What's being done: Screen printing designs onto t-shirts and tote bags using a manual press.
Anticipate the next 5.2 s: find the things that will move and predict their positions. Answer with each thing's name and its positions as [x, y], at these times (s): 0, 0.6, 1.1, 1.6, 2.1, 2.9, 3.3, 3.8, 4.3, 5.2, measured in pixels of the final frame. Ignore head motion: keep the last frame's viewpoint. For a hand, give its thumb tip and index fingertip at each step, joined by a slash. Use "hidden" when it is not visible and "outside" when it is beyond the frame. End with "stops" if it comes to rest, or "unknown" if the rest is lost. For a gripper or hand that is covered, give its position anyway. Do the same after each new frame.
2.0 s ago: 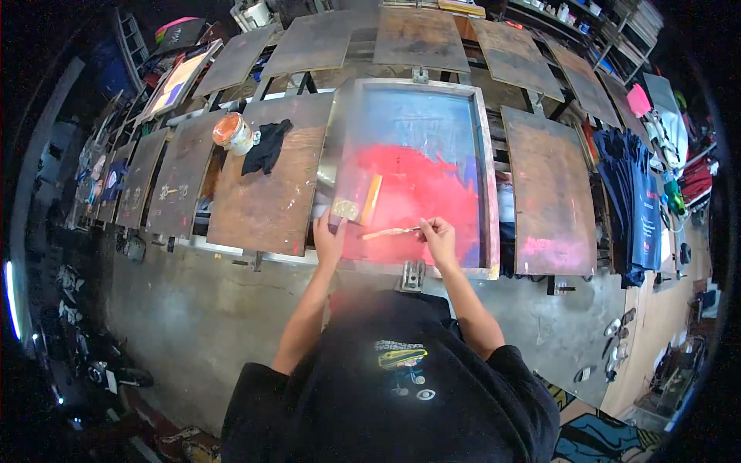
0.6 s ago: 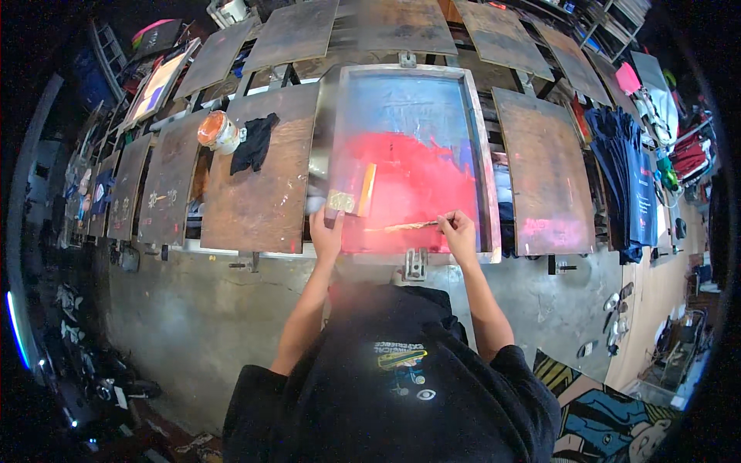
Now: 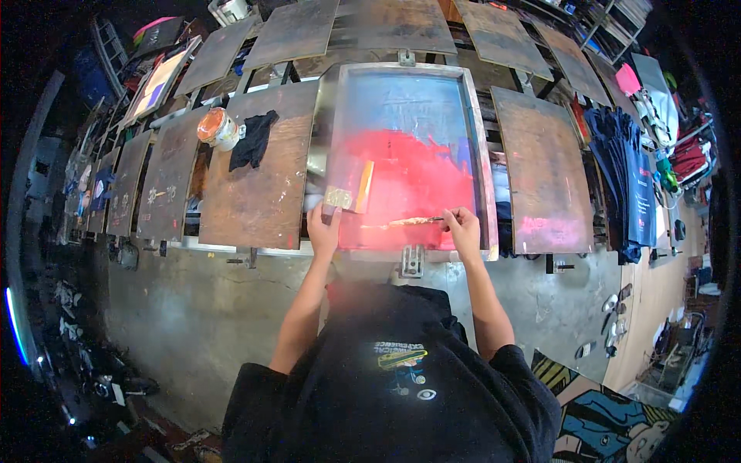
thin ink spatula: [415, 221] [394, 195] [220, 119] [201, 115] [203, 125] stops
wooden-handled squeegee: [350, 185] [350, 185] [350, 185] [350, 185] [350, 185] [350, 185] [350, 185] [352, 185] [366, 173] [374, 217]
left hand: [339, 210]/[323, 200] [309, 218]/[308, 212] [230, 233]/[233, 229] [222, 256]/[223, 253] [224, 262]/[224, 259] [244, 227]/[248, 225] [308, 199]/[305, 192] [342, 200]/[330, 206] [361, 206]/[353, 199] [366, 232]/[363, 206]
right hand: [445, 212]/[446, 218] [430, 184]/[429, 196] [260, 100]/[260, 108] [213, 93]/[221, 92] [212, 111]/[219, 107] [292, 128]/[299, 126] [405, 170]/[412, 169] [423, 201]/[427, 199] [360, 187]/[371, 198] [394, 223]/[386, 208]

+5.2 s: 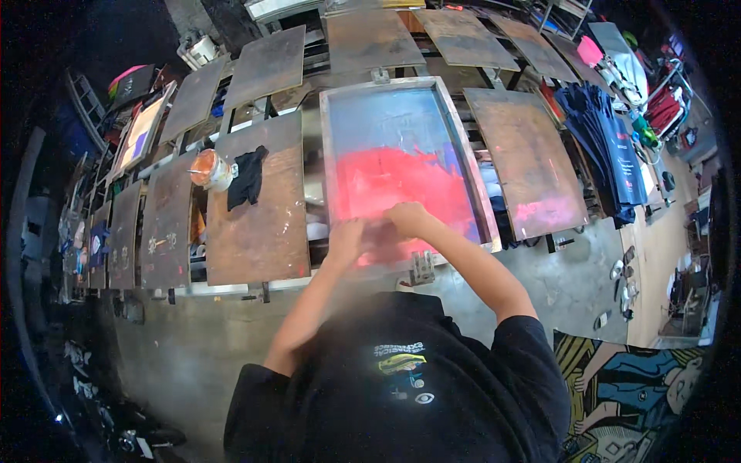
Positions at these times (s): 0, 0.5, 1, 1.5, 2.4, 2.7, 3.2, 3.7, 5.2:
wooden-handled squeegee: [377, 233] [369, 215] [369, 218] [375, 224] [368, 211] [368, 199] [376, 248] [377, 249] [372, 223]
left hand: [373, 248]/[366, 224] [364, 227]/[354, 206] [362, 229]/[354, 208] [363, 233]/[358, 210] [361, 221]/[353, 202] [358, 211]/[352, 193] [361, 257]/[356, 244] [363, 263]/[357, 251] [360, 236]/[353, 216]
right hand: [399, 234]/[387, 222] [386, 208]/[380, 201] [384, 217]/[373, 202] [384, 225]/[381, 210] [381, 206]/[381, 196] [385, 200]/[383, 190] [396, 235]/[395, 233] [396, 246]/[393, 241] [387, 227]/[387, 214]

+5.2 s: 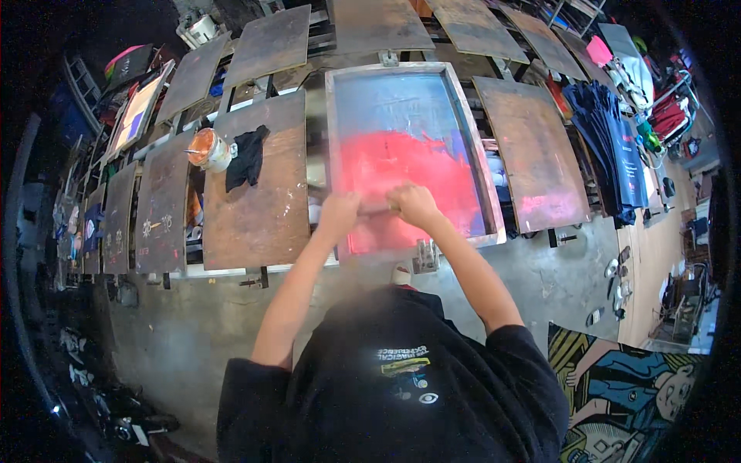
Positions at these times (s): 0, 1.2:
wooden-handled squeegee: [375, 208] [396, 202]
left hand: [363, 221]/[356, 201] [379, 205]/[385, 190]
right hand: [391, 213]/[392, 200] [406, 220]/[415, 206]

